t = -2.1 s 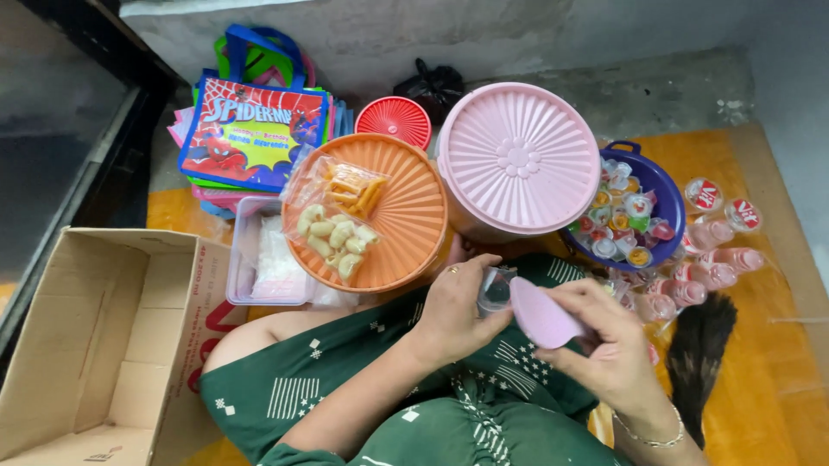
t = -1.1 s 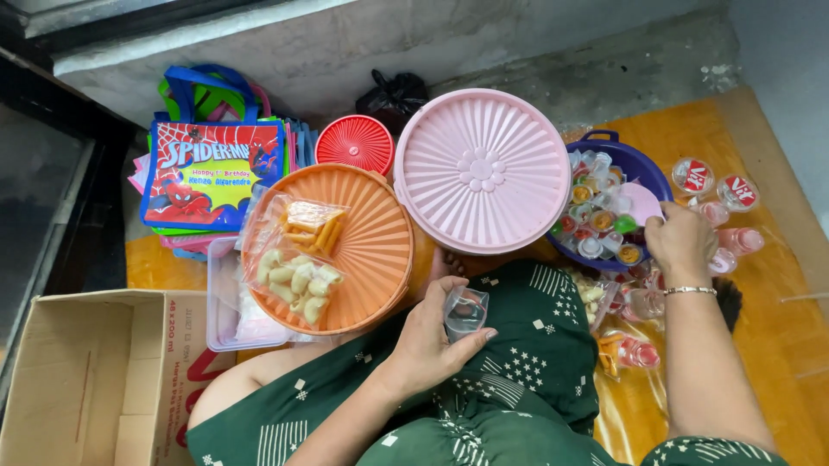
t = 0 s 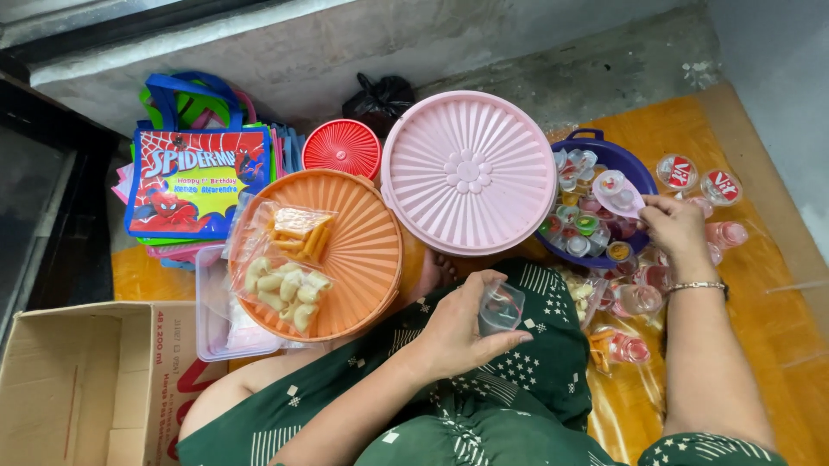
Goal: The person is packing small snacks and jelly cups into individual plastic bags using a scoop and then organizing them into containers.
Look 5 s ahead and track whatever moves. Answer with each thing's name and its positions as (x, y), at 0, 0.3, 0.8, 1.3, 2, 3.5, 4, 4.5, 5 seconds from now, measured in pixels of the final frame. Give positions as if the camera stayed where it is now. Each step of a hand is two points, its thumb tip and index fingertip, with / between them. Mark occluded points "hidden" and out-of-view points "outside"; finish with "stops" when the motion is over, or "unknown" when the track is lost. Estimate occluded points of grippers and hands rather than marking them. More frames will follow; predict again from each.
pink plastic rice scoop: (627, 197) (634, 231) (550, 295) (528, 301) (510, 309) (531, 310) (625, 235) (647, 193) (638, 231)
small clear plastic bag: (500, 308) (514, 299) (495, 305) (497, 314) hidden hidden hidden hidden hidden
pale white jelly cup: (611, 185) (611, 222) (519, 306) (495, 314) hidden hidden hidden hidden hidden
pale white jelly cup: (623, 199) (633, 232) (547, 299) (511, 310) hidden hidden hidden hidden hidden
left hand: (527, 341)/(502, 280) (530, 325)/(510, 269) (509, 331)/(491, 279) (511, 343)/(491, 290) (524, 331)/(487, 264) (489, 355)/(491, 339) (488, 348)/(486, 323) (500, 329)/(503, 324) (496, 329)/(497, 317)
right hand: (644, 212)/(641, 199) (659, 240)/(649, 223) (569, 290)/(553, 281) (550, 294)/(566, 297) (496, 333)/(497, 304) (520, 316)/(511, 315) (663, 268)/(625, 233) (673, 218)/(669, 214) (656, 247)/(657, 237)

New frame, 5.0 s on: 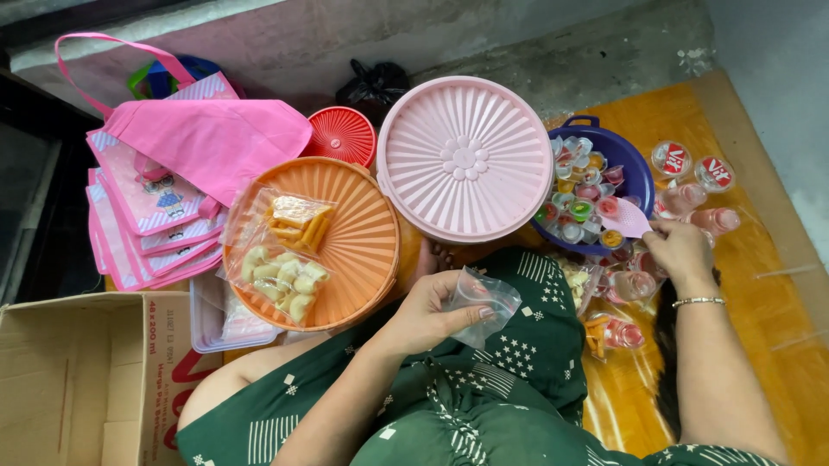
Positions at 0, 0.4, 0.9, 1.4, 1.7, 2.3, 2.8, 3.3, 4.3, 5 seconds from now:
pink plastic rice scoop: (630, 219) (628, 221) (621, 229) (624, 227) (622, 242) (579, 289) (574, 291) (583, 293) (576, 303) (538, 318)
small clear plastic bag: (482, 307) (487, 310) (479, 304) (484, 315) (496, 319) (509, 320) (511, 312) (524, 314) (509, 341) (463, 345)
red jelly cup: (607, 207) (606, 217) (602, 212) (598, 209) (591, 226) (544, 291) (538, 294) (547, 295) (537, 306) (502, 322)
orange jelly cup: hidden (612, 230) (611, 229) (613, 225) (612, 241) (567, 293) (561, 296) (572, 298) (563, 307) (525, 323)
left hand: (490, 314)/(491, 303) (494, 318)/(494, 307) (486, 311)/(483, 300) (490, 319)/(489, 305) (504, 319)/(496, 311) (517, 329)/(515, 302) (530, 343)/(509, 273) (521, 328)/(523, 278) (513, 317)/(513, 294) (468, 319)/(464, 284)
right hand: (647, 235)/(648, 225) (649, 231)/(644, 219) (639, 246)/(635, 236) (642, 247)/(639, 234) (647, 259)/(639, 242) (607, 296)/(590, 278) (600, 298)/(580, 282) (610, 301)/(591, 282) (604, 309)/(586, 291) (561, 322)/(543, 309)

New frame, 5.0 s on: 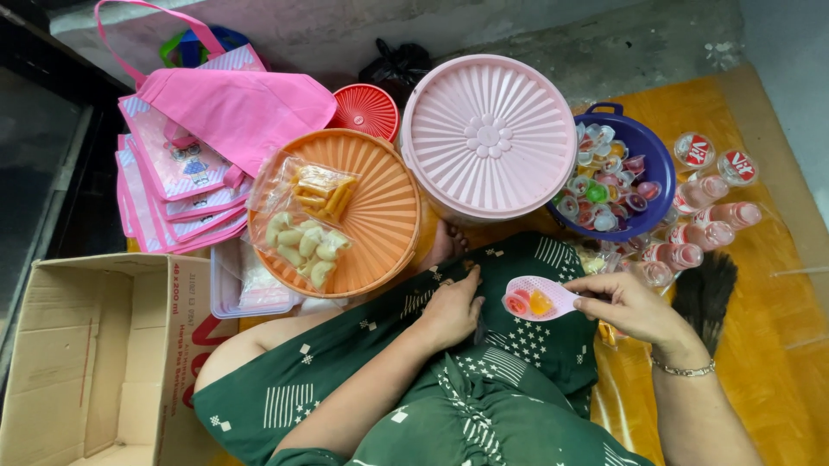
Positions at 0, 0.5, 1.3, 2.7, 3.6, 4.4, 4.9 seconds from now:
pink plastic rice scoop: (552, 299) (535, 300) (544, 291) (527, 86) (525, 73) (495, 95) (504, 98)
small clear plastic bag: (475, 324) (463, 312) (471, 276) (484, 119) (463, 117) (450, 126) (449, 126)
red jelly cup: (516, 302) (501, 306) (502, 297) (503, 108) hidden (446, 109) (436, 106)
orange jelly cup: (539, 303) (523, 306) (530, 296) (501, 87) hidden (499, 131) (499, 131)
left hand: (481, 299)/(478, 265) (455, 295)/(448, 287) (461, 262)/(477, 264) (484, 96)/(483, 101) (455, 108)/(463, 94) (446, 113)/(443, 104) (449, 109)/(445, 102)
right hand: (575, 303)/(557, 291) (556, 304)/(541, 288) (571, 295)/(549, 279) (543, 73)/(558, 84) (498, 81)/(499, 93) (507, 107)/(530, 103) (499, 130)/(528, 92)

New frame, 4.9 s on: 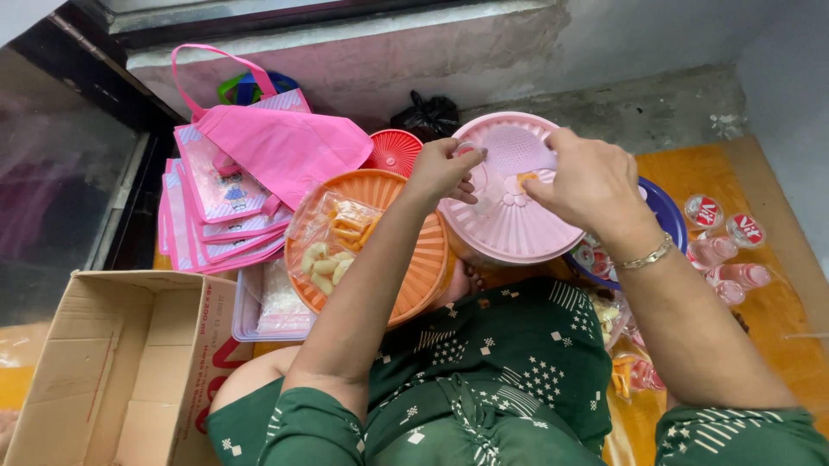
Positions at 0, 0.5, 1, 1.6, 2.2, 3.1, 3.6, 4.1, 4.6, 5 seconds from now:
pink plastic rice scoop: (531, 153) (509, 134) (505, 137) (561, 93) (576, 158) (561, 203) (612, 175) (575, 185) (565, 171) (564, 180)
small clear plastic bag: (477, 172) (493, 179) (495, 176) (511, 163) (475, 166) (520, 176) (500, 191) stops
red jelly cup: (466, 154) (487, 158) (486, 165) (491, 191) (477, 181) (504, 196) (486, 205) (485, 209) (492, 209) (507, 210)
orange jelly cup: (527, 181) (527, 181) (527, 181) (527, 181) (527, 181) (537, 196) (586, 176) (544, 192) (526, 179) (531, 188)
left hand: (479, 158)/(474, 151) (496, 153)/(498, 157) (499, 173)/(488, 156) (451, 151)/(471, 154) (470, 164)/(468, 165) (516, 163)/(508, 169) (476, 175)/(488, 175) (487, 184)/(489, 180) (500, 192)/(477, 180) (515, 185)/(488, 175)
right hand: (525, 180)/(552, 148) (494, 162)/(498, 159) (514, 165)/(519, 173) (534, 134)/(540, 148) (595, 175)/(591, 162) (577, 212)/(569, 201) (654, 193)/(639, 178) (616, 187)/(596, 183) (597, 171)/(582, 169) (599, 180)/(581, 179)

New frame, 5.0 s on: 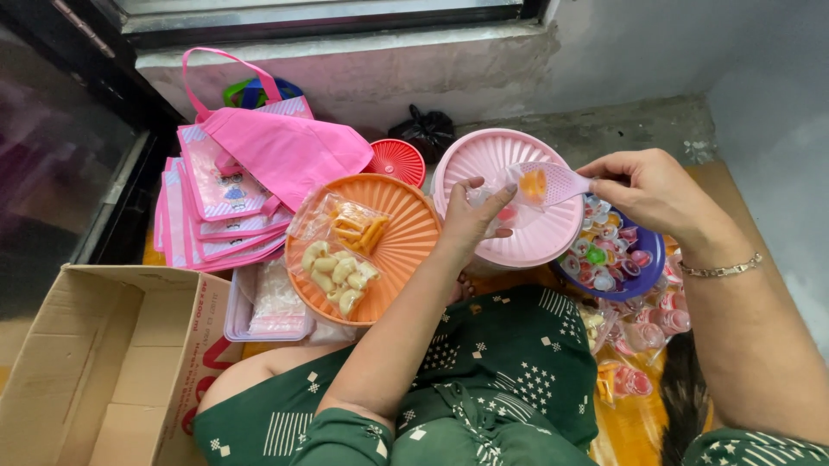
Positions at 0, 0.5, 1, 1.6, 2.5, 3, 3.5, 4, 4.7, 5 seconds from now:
pink plastic rice scoop: (558, 184) (569, 177) (553, 179) (546, 191) (538, 184) (524, 153) (514, 164) (507, 164) (531, 196) (541, 207)
small clear plastic bag: (503, 197) (521, 195) (511, 181) (501, 188) (502, 192) (507, 200) (502, 206) (507, 200) (516, 221) (506, 230)
red jelly cup: (504, 212) (516, 207) hidden hidden hidden hidden hidden hidden hidden (496, 240)
orange jelly cup: (532, 184) (548, 171) (526, 156) (521, 182) (500, 175) (500, 185) (500, 197) (504, 205) (513, 218) (511, 240)
left hand: (513, 188)/(486, 180) (529, 179)/(521, 185) (521, 173)/(498, 158) (492, 175)/(496, 179) (511, 179)/(491, 182) (510, 182)/(496, 180) (512, 186)/(498, 182) (513, 190)/(486, 190) (498, 197)/(497, 181) (508, 207)/(495, 179)
right hand: (590, 184)/(574, 184) (599, 180)/(581, 179) (584, 182)/(563, 183) (578, 192)/(559, 190) (562, 187)/(561, 186) (523, 180)/(525, 192) (511, 203)/(511, 193) (517, 193)/(515, 188) (520, 235)/(543, 171) (527, 233)/(531, 220)

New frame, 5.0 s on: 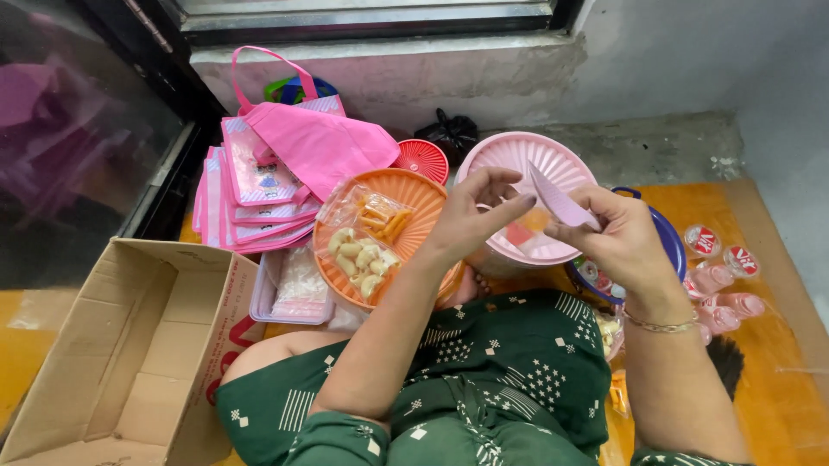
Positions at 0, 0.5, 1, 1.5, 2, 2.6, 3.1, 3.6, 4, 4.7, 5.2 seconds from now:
pink plastic rice scoop: (562, 205) (558, 226) (522, 282) (531, 247) (524, 262) (537, 257) (536, 283) (515, 303) (512, 302) (511, 294) (503, 298)
small clear plastic bag: (527, 225) (526, 275) (504, 281) (490, 289) (487, 293) (492, 320) (493, 317) (485, 317) (480, 317) (485, 317) (478, 317)
red jelly cup: (517, 234) (525, 294) (514, 298) (505, 302) (498, 309) (505, 333) (501, 327) (490, 324) (493, 325) (485, 327) (481, 323)
orange jelly cup: (534, 220) (517, 269) (495, 283) (479, 293) (474, 297) (483, 331) hidden hidden hidden hidden hidden
left hand: (531, 202)/(519, 177) (530, 326)/(530, 281) (501, 303)/(496, 280) (501, 325)/(491, 286) (500, 312)/(496, 283) (493, 304)/(497, 292) (494, 306)/(499, 299) (484, 300)/(490, 311) (491, 308)/(492, 306) (482, 301)/(485, 306) (479, 302)/(473, 306)
right hand: (547, 229)/(552, 217) (536, 249)/(543, 234) (497, 308)/(502, 268) (515, 276)/(520, 275) (508, 282)/(513, 282) (516, 276)/(520, 278) (511, 294)/(524, 308) (503, 315)/(505, 310) (500, 311)/(501, 314) (500, 305)/(500, 301) (500, 309)/(493, 288)

